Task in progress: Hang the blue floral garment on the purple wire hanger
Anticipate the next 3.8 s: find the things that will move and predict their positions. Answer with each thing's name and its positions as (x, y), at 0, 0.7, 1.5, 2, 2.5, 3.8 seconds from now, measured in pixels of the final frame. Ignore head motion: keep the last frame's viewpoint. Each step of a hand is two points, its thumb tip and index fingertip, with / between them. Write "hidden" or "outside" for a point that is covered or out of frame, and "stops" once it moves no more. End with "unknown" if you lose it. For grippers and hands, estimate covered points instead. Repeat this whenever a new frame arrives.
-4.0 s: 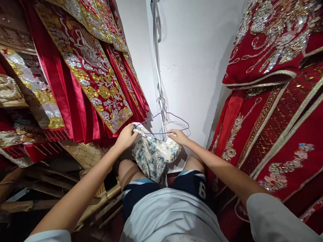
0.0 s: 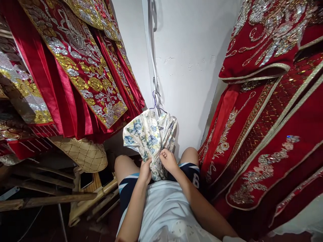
blue floral garment: (152, 140) (156, 136) (160, 144) (156, 145) (161, 139) (159, 151)
left hand: (154, 158)/(151, 154) (160, 156)/(161, 156) (150, 127)/(151, 120) (138, 105)/(141, 106) (136, 141)/(136, 142) (145, 156)/(135, 160)
right hand: (161, 155)/(161, 157) (161, 154)/(160, 156) (156, 113)/(156, 116) (154, 136)/(152, 138) (158, 146)/(158, 147) (167, 124)/(166, 124)

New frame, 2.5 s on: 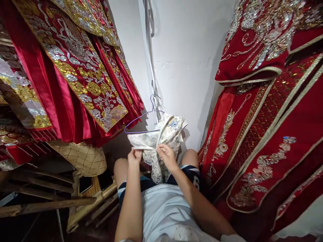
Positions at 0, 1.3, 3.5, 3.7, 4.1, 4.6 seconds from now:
blue floral garment: (159, 141) (158, 154) (158, 136) (155, 146) (119, 169) (154, 140)
purple wire hanger: (153, 120) (153, 120) (149, 103) (130, 115) (128, 135) (152, 113)
left hand: (135, 143)/(135, 145) (143, 159)/(134, 163) (137, 112)/(134, 116) (132, 110)/(132, 119) (152, 114)/(157, 116) (147, 144)/(146, 139)
right hand: (156, 148)/(156, 150) (165, 126)/(164, 126) unknown

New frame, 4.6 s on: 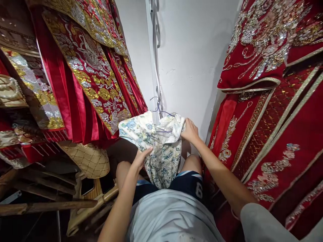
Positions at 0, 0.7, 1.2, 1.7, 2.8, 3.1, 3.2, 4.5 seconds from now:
blue floral garment: (157, 145) (157, 146) (158, 146) (156, 146) (161, 145) (163, 149) (163, 150) (174, 154)
left hand: (151, 148)/(149, 143) (156, 154)/(151, 152) (157, 154)/(152, 153) (151, 154)/(144, 155) (168, 163)/(169, 166) (161, 125)/(161, 125) (162, 121)/(162, 123) (158, 142)/(159, 145)
right hand: (180, 130)/(182, 123) (164, 158)/(165, 160) (165, 157)/(167, 158) (167, 159)/(167, 161) (161, 120)/(161, 122) (164, 123)/(163, 125) (164, 124)/(163, 126) (173, 166)/(177, 165)

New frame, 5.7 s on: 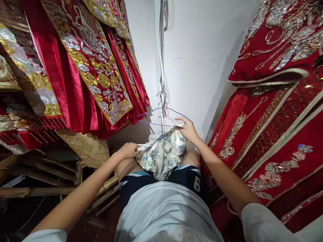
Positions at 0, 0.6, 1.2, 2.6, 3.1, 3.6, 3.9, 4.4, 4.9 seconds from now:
blue floral garment: (163, 153) (166, 145) (169, 141) hidden hidden (155, 141) (155, 140) (157, 141) (158, 141)
left hand: (142, 153)/(137, 155) (144, 127)/(142, 131) (149, 115)/(148, 118) unknown
right hand: (176, 127)/(174, 124) (182, 129)/(183, 130) (193, 121)/(192, 118) (171, 164)/(160, 160) (172, 153)/(168, 153) (166, 152)/(167, 152) (164, 153)/(165, 156) (169, 156)/(168, 158) (162, 124)/(161, 126)

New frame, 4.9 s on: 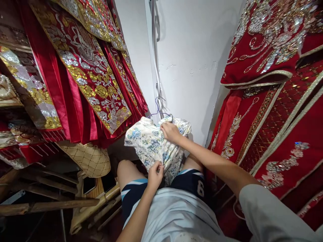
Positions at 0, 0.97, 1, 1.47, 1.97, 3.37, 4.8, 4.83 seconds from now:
blue floral garment: (158, 147) (158, 142) (157, 142) (165, 148) (168, 166) (163, 155) (166, 148) (165, 147)
left hand: (164, 166)/(161, 171) (136, 111)/(140, 112) unknown
right hand: (161, 130)/(160, 132) (160, 147)/(159, 148) (160, 148)/(159, 150) (166, 158)/(166, 163) (163, 156)/(164, 155) (171, 132)/(175, 136) (186, 121)/(182, 125) (186, 121)/(182, 125)

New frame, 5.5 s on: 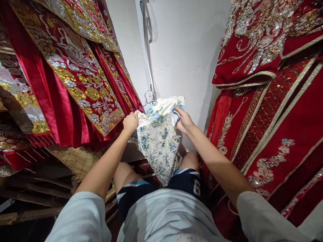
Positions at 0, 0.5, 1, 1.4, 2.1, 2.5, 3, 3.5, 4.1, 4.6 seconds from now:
blue floral garment: (159, 136) (112, 172) (158, 143) (158, 149) (155, 148) (156, 145) (158, 143) (155, 145) (158, 148) (165, 146)
purple wire hanger: (151, 104) (157, 109) (163, 115) (153, 122) stops
right hand: (172, 104)/(163, 105) (157, 142)/(155, 116) (185, 129)/(187, 123) (175, 132)/(175, 120) (164, 163)/(164, 164) (165, 163)/(163, 163) (165, 162)/(162, 164) (161, 117)/(159, 118) (158, 138)/(156, 139) (171, 151)/(171, 154)

